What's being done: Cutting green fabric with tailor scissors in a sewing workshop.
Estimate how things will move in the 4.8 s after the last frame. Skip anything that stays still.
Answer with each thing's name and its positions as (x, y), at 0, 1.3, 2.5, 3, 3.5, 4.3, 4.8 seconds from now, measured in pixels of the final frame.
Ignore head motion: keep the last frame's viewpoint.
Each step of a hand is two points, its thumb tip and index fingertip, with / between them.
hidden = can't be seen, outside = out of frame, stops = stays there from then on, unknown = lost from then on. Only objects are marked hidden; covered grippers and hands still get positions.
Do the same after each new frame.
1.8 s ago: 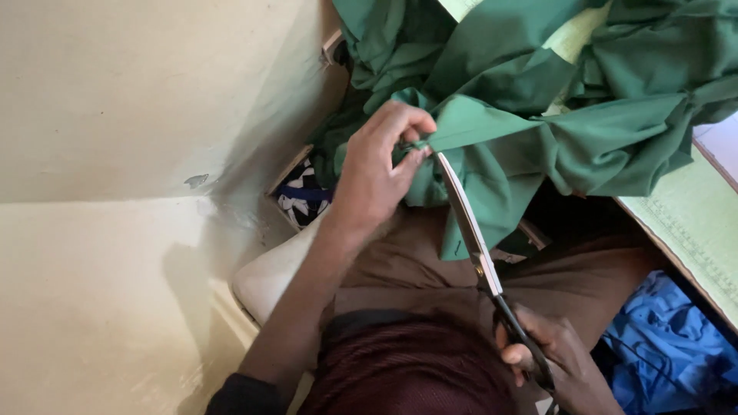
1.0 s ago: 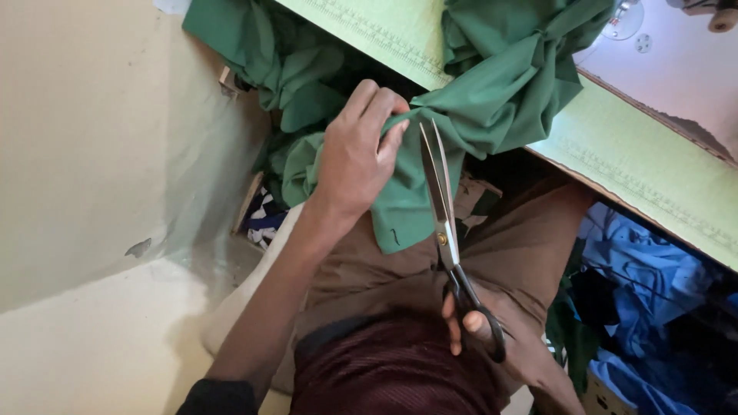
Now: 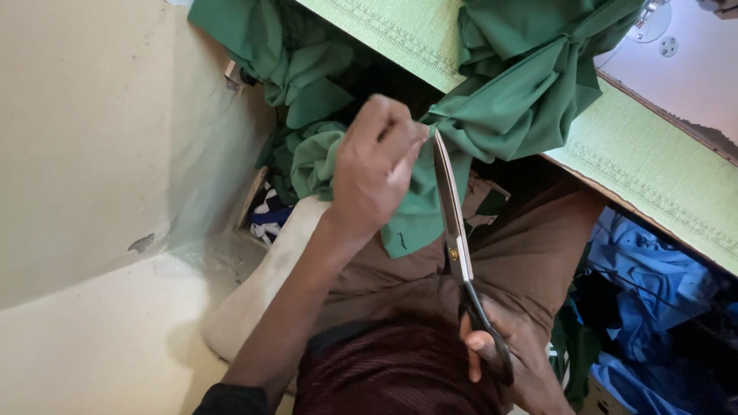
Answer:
tailor scissors with black handles: (459, 256) (366, 284) (414, 271) (442, 264) (432, 261) (450, 269) (465, 249)
green fabric: (479, 121) (401, 167) (392, 162) (443, 147) (450, 146) (443, 147) (451, 133)
left hand: (426, 130)/(412, 140) (264, 171)/(256, 171) (272, 178)/(264, 176) (392, 166)/(380, 142) (381, 147)/(376, 154) (380, 150)/(376, 147) (388, 143)/(387, 128)
right hand: (467, 328)/(466, 350) (392, 371)/(394, 357) (441, 343)/(441, 348) (461, 337)/(452, 345) (464, 339)/(441, 347) (465, 347)/(476, 367) (485, 328)/(474, 331)

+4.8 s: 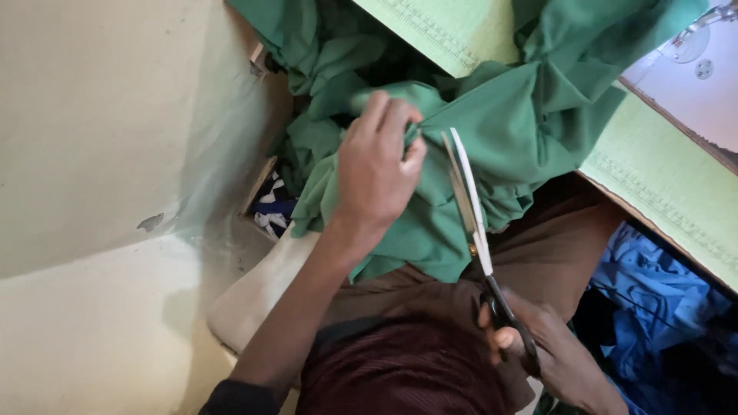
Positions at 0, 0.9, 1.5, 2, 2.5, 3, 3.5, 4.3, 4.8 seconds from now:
tailor scissors with black handles: (481, 250) (348, 258) (347, 236) (382, 243) (430, 254) (409, 256) (405, 260) (440, 257) (477, 255)
green fabric: (479, 133) (349, 114) (273, 117) (302, 113) (368, 90) (390, 87) (377, 93) (375, 93) (412, 90)
left hand: (413, 138)/(415, 121) (210, 155)/(198, 162) (171, 159)/(190, 180) (208, 157)/(203, 167) (322, 174)/(308, 173) (347, 143)/(340, 143) (346, 146)/(342, 159) (329, 137)/(342, 125) (401, 181)/(402, 180)
right hand: (499, 330)/(483, 332) (380, 340)/(387, 333) (375, 319)/(399, 311) (412, 323)/(440, 322) (450, 328)/(453, 344) (437, 331)/(414, 337) (426, 340)/(420, 349) (460, 332)/(456, 342) (493, 341)/(479, 350)

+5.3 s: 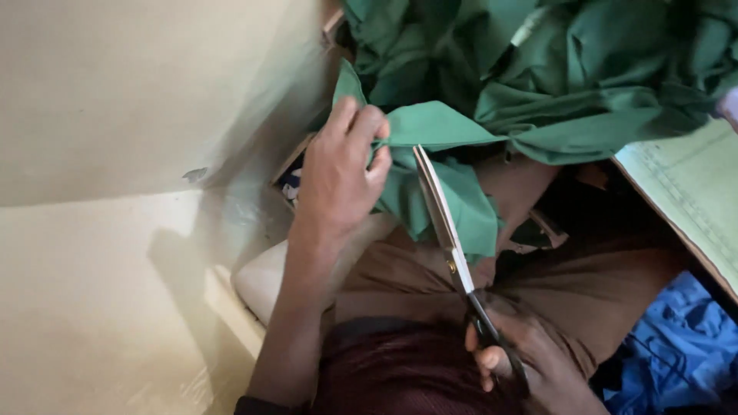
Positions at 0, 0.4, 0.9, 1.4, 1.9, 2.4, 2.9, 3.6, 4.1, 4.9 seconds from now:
tailor scissors with black handles: (458, 267) (459, 252) (482, 269) (521, 275) (506, 269) (515, 274) (519, 287) (564, 281) (465, 264) (488, 255)
green fabric: (507, 110) (488, 98) (501, 108) (538, 109) (537, 112) (528, 94) (534, 97) (523, 142) (514, 125) (476, 127)
left hand: (373, 150)/(378, 140) (365, 124)/(377, 140) (389, 135)/(385, 143) (450, 141)/(468, 148) (496, 151)/(494, 149) (510, 135)/(493, 158) (509, 132)/(501, 133) (413, 147)/(415, 140) (405, 135)/(405, 141) (382, 120)/(388, 151)
right hand: (482, 347)/(469, 358) (480, 342)/(483, 337) (505, 354)/(516, 360) (529, 354)/(508, 359) (527, 356)/(486, 346) (527, 356)/(500, 356) (530, 372)/(508, 369) (563, 376)/(533, 367) (487, 353)/(468, 346) (496, 353)/(514, 345)

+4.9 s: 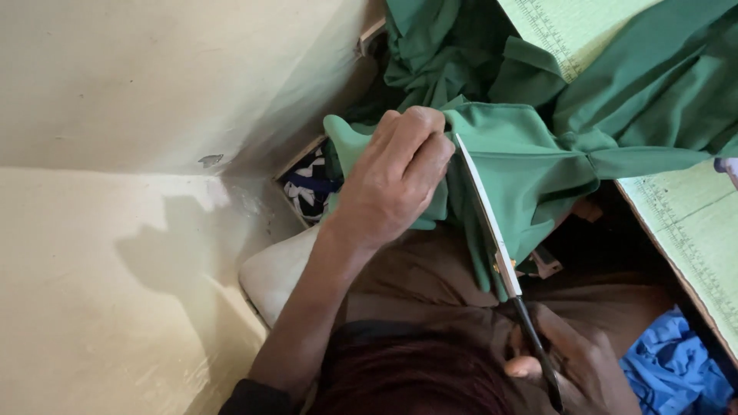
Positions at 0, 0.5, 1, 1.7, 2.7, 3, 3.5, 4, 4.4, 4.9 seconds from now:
tailor scissors with black handles: (505, 269) (536, 286) (541, 322) (537, 309) (539, 324) (584, 334) (546, 307) (450, 262) (464, 259) (482, 274)
green fabric: (525, 144) (537, 149) (589, 168) (599, 157) (616, 153) (607, 135) (541, 130) (505, 107) (497, 103) (515, 111)
left hand: (433, 127)/(435, 157) (455, 176)/(457, 154) (550, 212)/(550, 184) (567, 174)/(555, 196) (603, 176)/(600, 162) (628, 82)/(618, 82) (432, 178)/(416, 172) (383, 130)/(388, 145) (387, 131)/(392, 151) (414, 158)/(426, 145)
right hand: (510, 364)/(522, 358) (543, 375)/(549, 385) (562, 411)/(502, 393) (559, 402)/(503, 385) (565, 410)/(512, 403) outside/(542, 407) (559, 400)/(522, 393) (473, 348)/(454, 344) (475, 342)/(479, 344) (502, 355)/(496, 365)

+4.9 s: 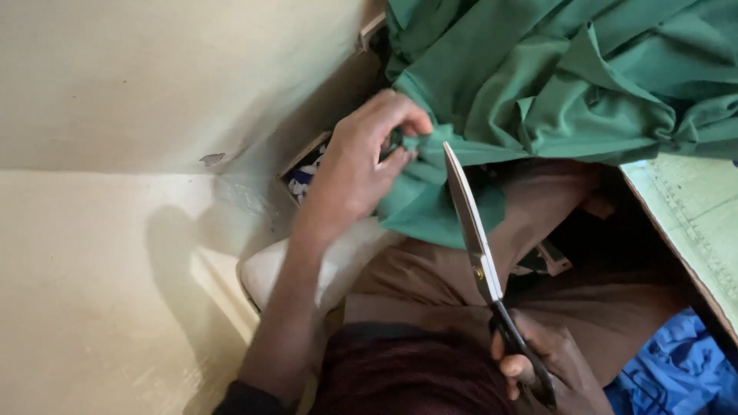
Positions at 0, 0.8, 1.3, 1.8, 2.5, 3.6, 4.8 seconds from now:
tailor scissors with black handles: (485, 273) (509, 294) (509, 294) (527, 298) (563, 308) (497, 274) (534, 301)
green fabric: (519, 104) (569, 120) (577, 113) (577, 112) (566, 138) (539, 117) (607, 140)
left hand: (415, 154)/(426, 141) (513, 177)/(514, 160) (524, 159)/(504, 187) (524, 154)/(519, 158) (440, 147)/(442, 138) (439, 146)/(440, 141) (554, 163)/(544, 182)
right hand: (504, 358)/(499, 366) (526, 386)/(484, 364) (521, 386)/(488, 371) (538, 375)/(515, 392) (566, 412)/(533, 405) (513, 360)/(520, 367) (560, 401)/(503, 372)

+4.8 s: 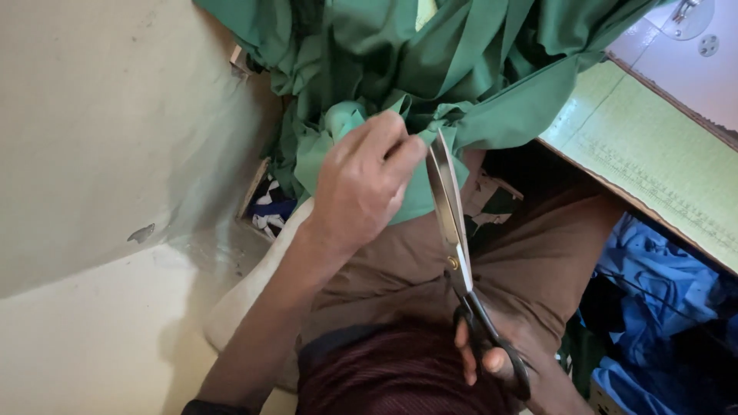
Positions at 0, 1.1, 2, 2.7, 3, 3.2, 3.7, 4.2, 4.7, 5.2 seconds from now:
tailor scissors with black handles: (458, 264) (481, 276) (567, 253) (418, 271) (433, 272) (446, 267) (462, 265) (501, 280) (489, 277) (494, 275)
green fabric: (444, 92) (441, 94) (469, 81) (409, 110) (406, 111) (405, 116) (404, 124) (463, 100) (475, 102) (467, 107)
left hand: (411, 131)/(404, 154) (423, 141)/(422, 134) (404, 200)/(398, 202) (323, 140)/(323, 162) (319, 148)/(327, 160) (320, 147)/(324, 163) (331, 154)/(325, 159) (462, 188)/(447, 143) (459, 151)/(455, 142) (468, 135)/(462, 162)
right hand: (492, 359)/(456, 342) (495, 358)/(482, 364) (574, 356)/(527, 342) (447, 362)/(445, 360) (465, 373)/(460, 357) (473, 367)/(483, 347) (490, 356)/(506, 357) (519, 361)/(500, 368) (522, 364)/(476, 357) (538, 364)/(488, 361)

